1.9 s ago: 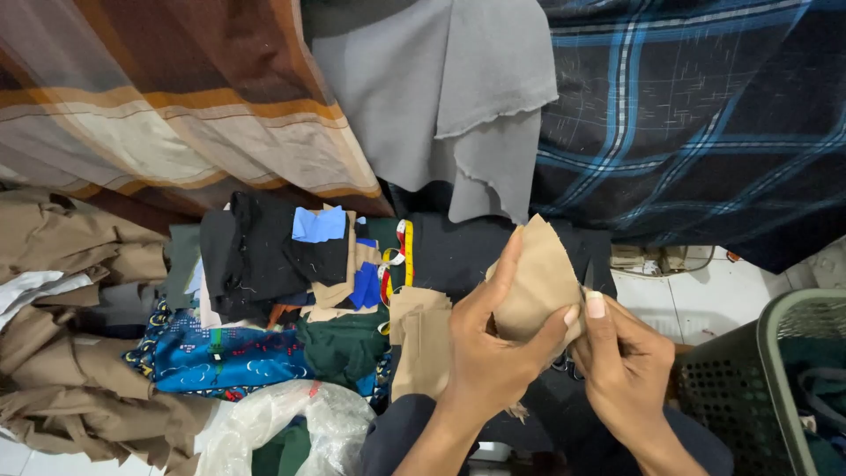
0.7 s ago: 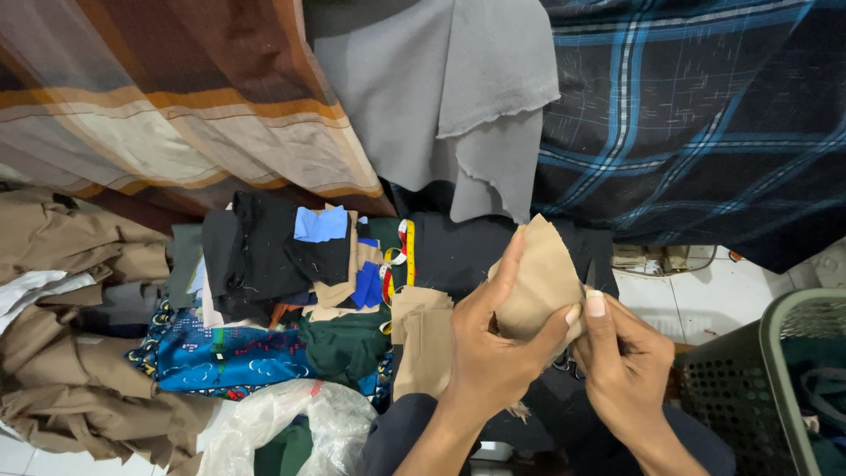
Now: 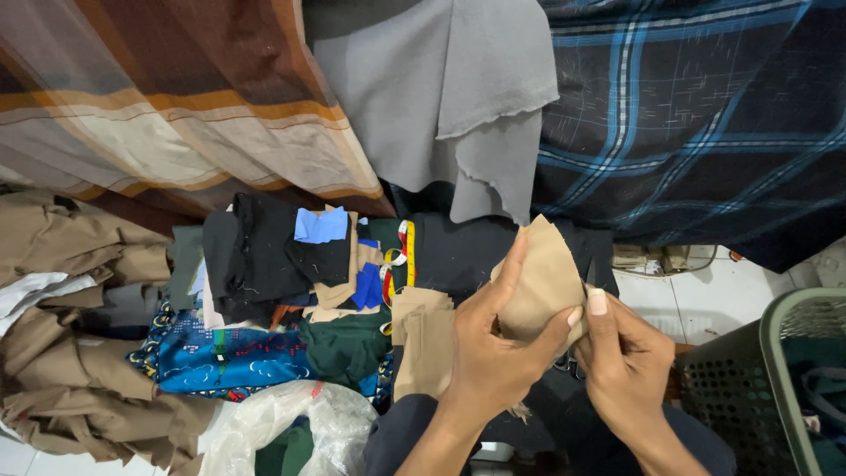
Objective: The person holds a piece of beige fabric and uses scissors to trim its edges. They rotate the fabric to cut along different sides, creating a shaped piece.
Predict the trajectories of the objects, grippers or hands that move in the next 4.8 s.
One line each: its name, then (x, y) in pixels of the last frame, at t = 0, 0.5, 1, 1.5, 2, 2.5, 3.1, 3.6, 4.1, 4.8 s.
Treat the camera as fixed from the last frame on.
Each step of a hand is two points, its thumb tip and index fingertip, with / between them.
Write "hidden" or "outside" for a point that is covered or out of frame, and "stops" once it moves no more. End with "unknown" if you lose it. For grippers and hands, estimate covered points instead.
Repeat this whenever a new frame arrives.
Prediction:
small black thread snips: (588, 295) (610, 327) (607, 321) (590, 311) stops
left hand: (569, 309)/(521, 231) (554, 298)/(526, 236) (550, 300)/(513, 234) (558, 311)/(525, 246) (567, 316)/(530, 250) stops
right hand: (598, 299)/(583, 351) (576, 311)/(562, 314) (617, 296)/(571, 280) (599, 309)/(571, 285) (598, 319)/(588, 286) (600, 324)/(587, 291) stops

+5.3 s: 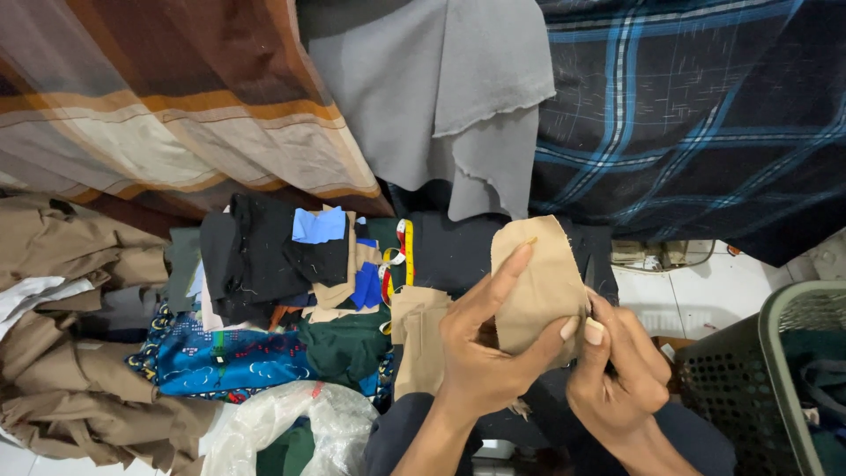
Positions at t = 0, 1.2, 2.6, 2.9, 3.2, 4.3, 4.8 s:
small black thread snips: (590, 315) (590, 314) (609, 337) (598, 327) (585, 313) (592, 312) (595, 311)
left hand: (564, 316)/(529, 250) (565, 318)/(528, 251) (549, 301)/(514, 241) (550, 304)/(515, 251) (554, 308)/(520, 256) (570, 316)/(536, 263) (570, 318)/(537, 263)
right hand: (590, 330)/(589, 293) (594, 328)/(589, 294) (569, 315)/(564, 318) (613, 327)/(585, 281) (593, 326)/(589, 288) stops

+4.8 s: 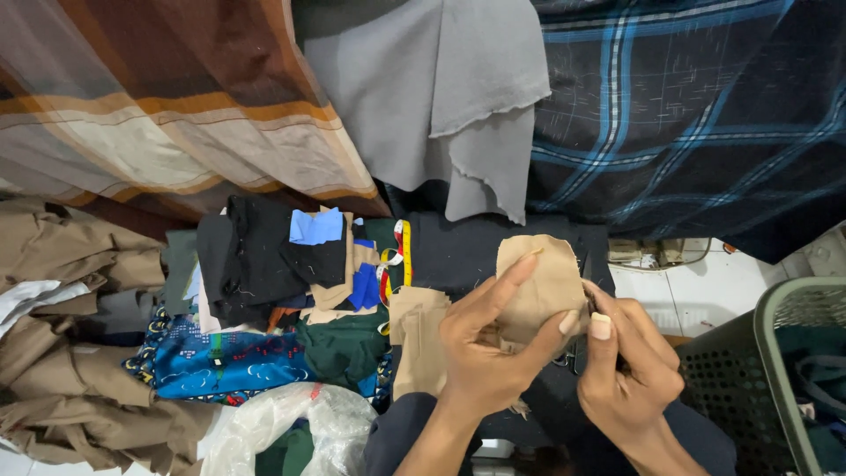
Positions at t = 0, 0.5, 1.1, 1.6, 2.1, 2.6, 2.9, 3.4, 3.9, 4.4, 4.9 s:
beige fabric piece: (543, 291) (549, 293) (548, 293) (544, 290) (536, 290) (540, 291) (540, 290) (538, 290) (528, 294) (523, 296) (530, 293)
small black thread snips: (592, 308) (595, 308) (593, 307) (591, 307) (585, 312) (586, 312) (587, 312) (592, 314) (601, 337) (590, 320) (578, 306)
left hand: (567, 315)/(534, 260) (571, 318)/(546, 267) (573, 321)/(544, 265) (568, 318)/(537, 260) (560, 312)/(527, 257) (564, 315)/(529, 257) (563, 316)/(529, 258) (563, 313)/(531, 258) (543, 299)/(524, 267) (541, 295)/(522, 265) (551, 301)/(529, 265)
right hand: (596, 321)/(591, 285) (597, 319)/(595, 286) (596, 317)/(590, 291) (596, 322)/(591, 285) (589, 322)/(587, 291) (592, 324)/(590, 295) (593, 322)/(591, 295) (600, 325)/(586, 287) (563, 319)/(569, 321) (582, 325)/(569, 288) (580, 318)/(576, 281)

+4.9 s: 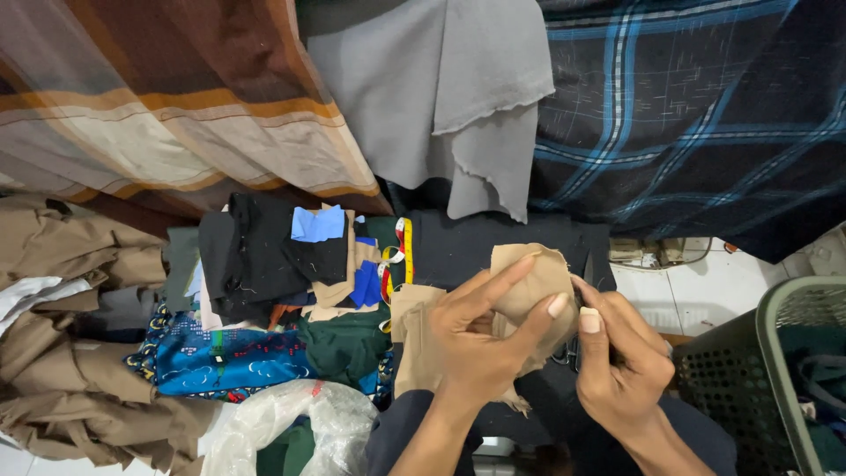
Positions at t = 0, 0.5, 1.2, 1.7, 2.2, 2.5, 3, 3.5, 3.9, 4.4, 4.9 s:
beige fabric piece: (534, 291) (547, 295) (557, 303) (560, 303) (562, 305) (564, 305) (568, 301) (564, 304) (568, 306) (569, 305) (537, 306)
small black thread snips: (582, 304) (592, 301) (599, 302) (602, 300) (604, 302) (606, 302) (603, 302) (602, 303) (605, 302) (611, 304) (605, 331)
left hand: (555, 299)/(533, 262) (567, 307)/(548, 267) (582, 314)/(561, 273) (583, 317)/(562, 275) (586, 318)/(568, 277) (585, 320)/(568, 279) (566, 302)/(564, 280) (573, 307)/(566, 285) (579, 310)/(574, 288) (578, 308)/(568, 285) (560, 295)/(525, 242)
right hand: (584, 316)/(580, 279) (596, 315)/(590, 280) (605, 313)/(598, 284) (609, 310)/(596, 284) (610, 314)/(602, 285) (609, 315)/(602, 285) (610, 313)/(600, 284) (603, 316)/(600, 281) (608, 314)/(602, 284) (618, 314)/(606, 284) (571, 312)/(567, 301)

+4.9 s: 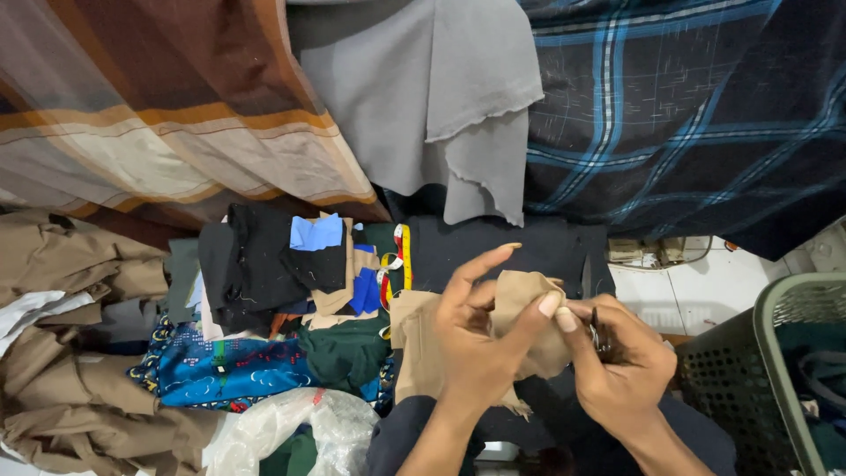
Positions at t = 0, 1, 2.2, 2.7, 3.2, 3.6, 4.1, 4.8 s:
beige fabric piece: (529, 311) (531, 308) (544, 307) (540, 307) (537, 309) (539, 309) (540, 309) (548, 311)
small black thread snips: (598, 333) (576, 305) (583, 305) (585, 305) (580, 310) (582, 307) (581, 305) (590, 305)
left hand: (550, 299)/(515, 247) (553, 306)/(539, 283) (568, 313)/(551, 283) (562, 311)/(546, 282) (553, 308)/(546, 285) (557, 308)/(548, 285) (558, 308)/(548, 283) (571, 314)/(559, 289)
right hand: (563, 316)/(560, 305) (580, 319)/(570, 278) (592, 321)/(584, 290) (594, 317)/(577, 286) (584, 328)/(574, 289) (587, 323)/(580, 291) (587, 318)/(579, 292) (594, 317)/(588, 285)

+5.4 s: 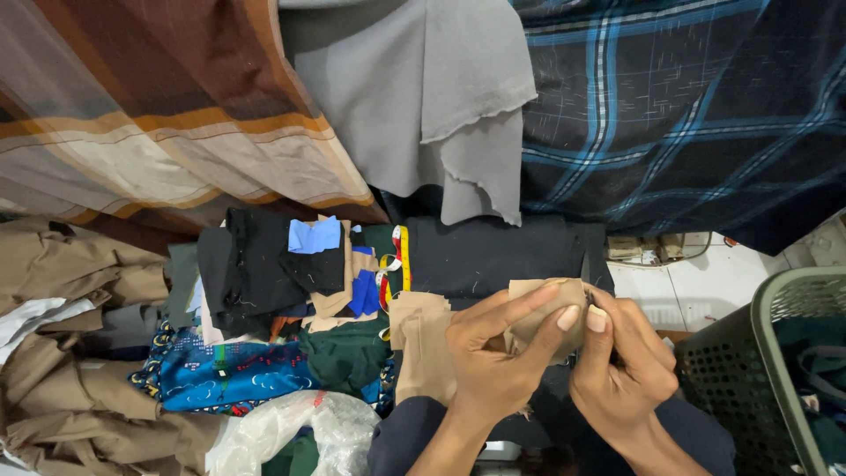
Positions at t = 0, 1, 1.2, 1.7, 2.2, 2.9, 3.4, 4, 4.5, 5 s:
beige fabric piece: (546, 311) (544, 310) (546, 310) (539, 305) (537, 300) (538, 303) (543, 354) (559, 316) (534, 328) (548, 297)
small black thread snips: (590, 303) (585, 302) (587, 302) (598, 309) (620, 281) (600, 293) (605, 293) (669, 280) (632, 292) (657, 306)
left hand: (569, 314)/(556, 289) (565, 313)/(553, 288) (567, 313)/(555, 287) (559, 303)/(548, 272) (552, 304)/(549, 255) (542, 306)/(527, 239) (556, 334)/(545, 241) (531, 336)/(479, 338) (513, 280)/(471, 330) (573, 289)/(590, 273)
right hand: (597, 314)/(583, 289) (590, 315)/(584, 288) (594, 314)/(580, 290) (613, 316)/(591, 277) (599, 274)/(581, 287) (568, 294)/(568, 307) (563, 306)/(564, 293) (617, 277)/(628, 268) (585, 297)/(591, 285) (601, 296)/(615, 293)

